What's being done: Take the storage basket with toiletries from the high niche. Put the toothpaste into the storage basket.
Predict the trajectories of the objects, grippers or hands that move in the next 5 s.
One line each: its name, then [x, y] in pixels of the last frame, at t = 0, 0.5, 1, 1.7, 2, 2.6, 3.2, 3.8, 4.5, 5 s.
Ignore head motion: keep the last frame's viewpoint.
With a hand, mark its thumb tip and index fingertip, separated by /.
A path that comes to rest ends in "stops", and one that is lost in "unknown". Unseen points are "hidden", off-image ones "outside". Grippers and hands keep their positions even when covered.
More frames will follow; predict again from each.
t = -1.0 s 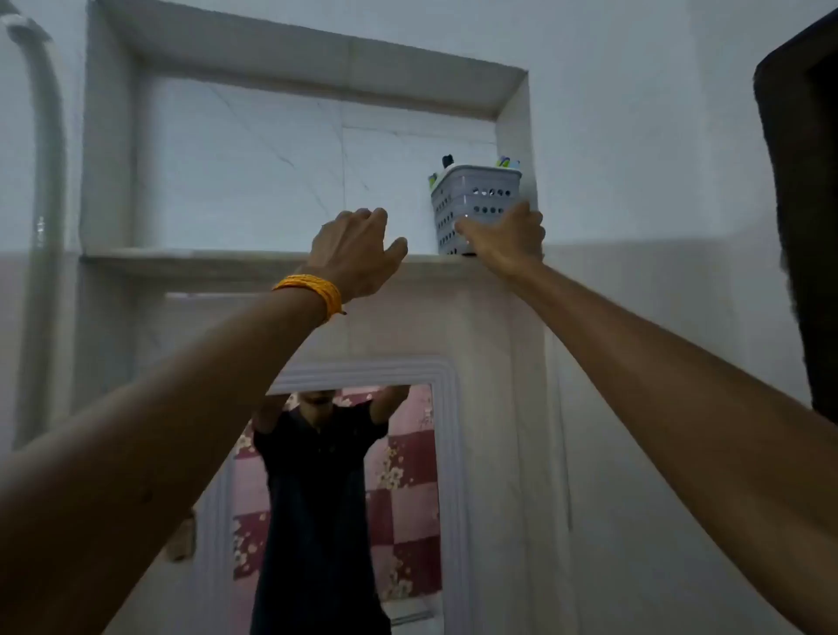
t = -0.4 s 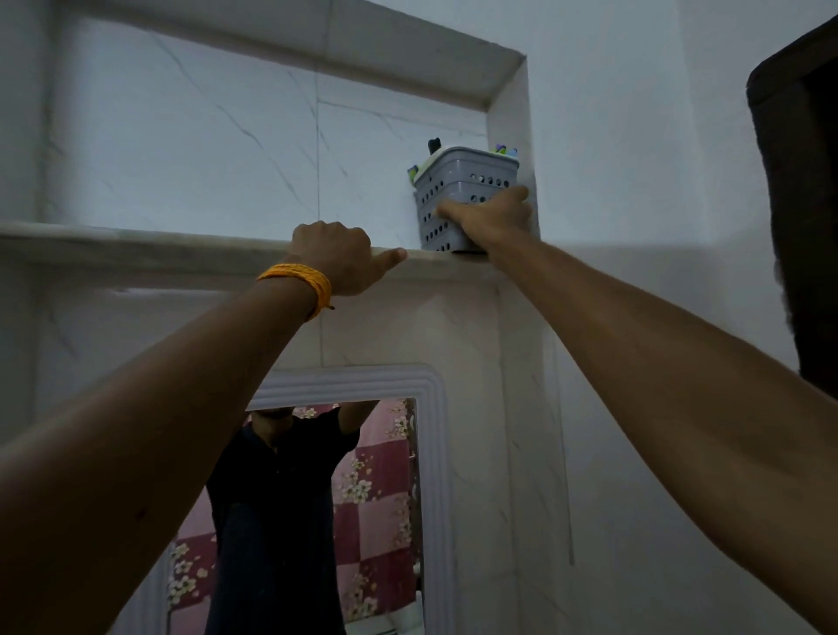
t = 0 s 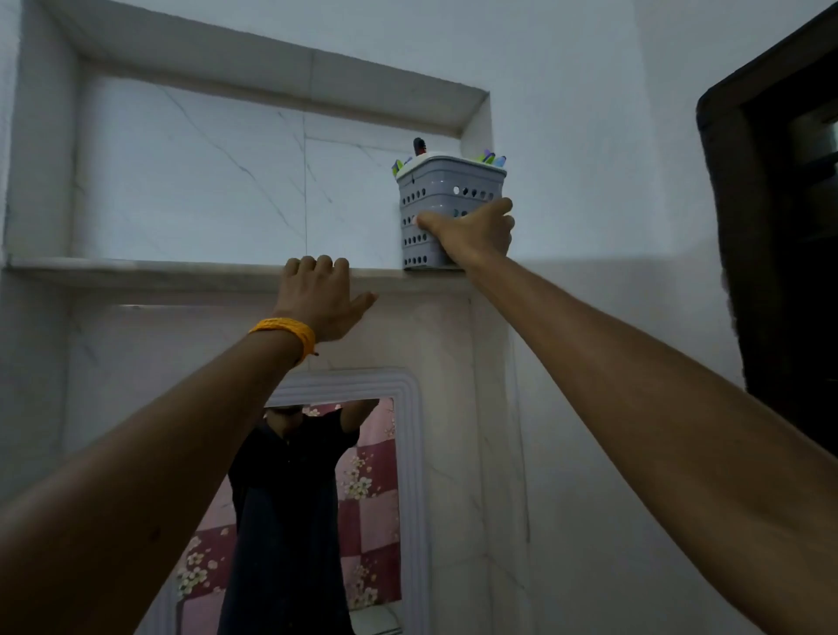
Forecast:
gray perforated storage basket: [449, 211] [460, 402] outside outside outside outside outside outside outside outside
left hand: [373, 293]/[337, 280] [371, 443]/[343, 420] outside outside outside outside outside outside outside outside
right hand: [417, 217]/[485, 209] [432, 423]/[497, 382] outside outside outside outside outside outside outside outside

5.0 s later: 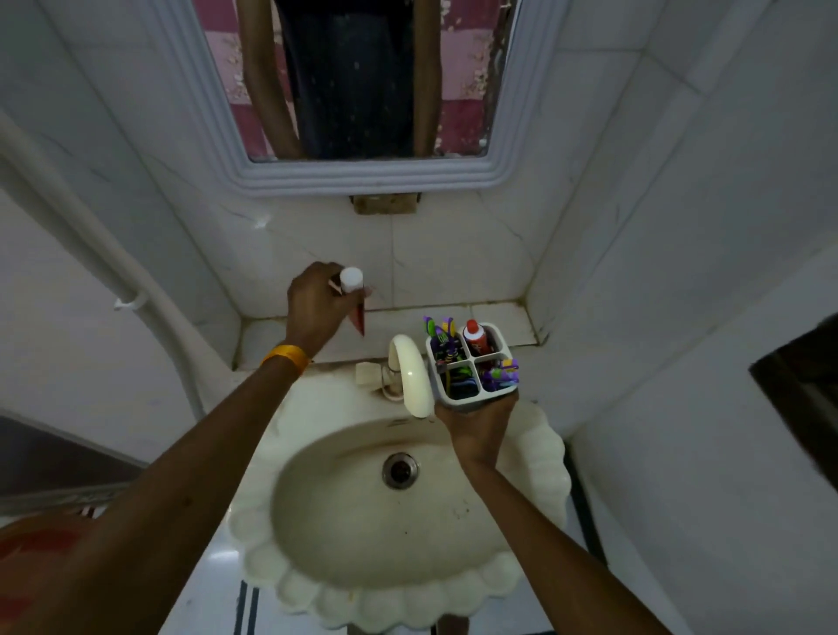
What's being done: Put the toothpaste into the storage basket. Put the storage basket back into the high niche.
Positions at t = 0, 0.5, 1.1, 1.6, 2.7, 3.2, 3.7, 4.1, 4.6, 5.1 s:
gray perforated storage basket: [471, 368] [473, 368] [479, 370] [478, 369] [487, 336] [602, 26] hidden hidden hidden hidden
red toothpaste tube with red cap: [477, 338] [477, 339] [486, 342] [478, 337] [494, 290] outside hidden hidden hidden hidden
purple and red toothpaste tube with white cap: [355, 299] [445, 325] [476, 351] [465, 362] [484, 328] outside hidden hidden hidden hidden
left hand: [370, 289]/[348, 283] [463, 295]/[425, 296] [491, 317]/[452, 319] [482, 333]/[450, 327] [432, 238]/[418, 232] outside unknown
right hand: [428, 405]/[490, 370] [428, 404]/[496, 367] [430, 406]/[491, 371] [429, 404]/[491, 370] [447, 363]/[514, 327] [545, 31]/outside unknown

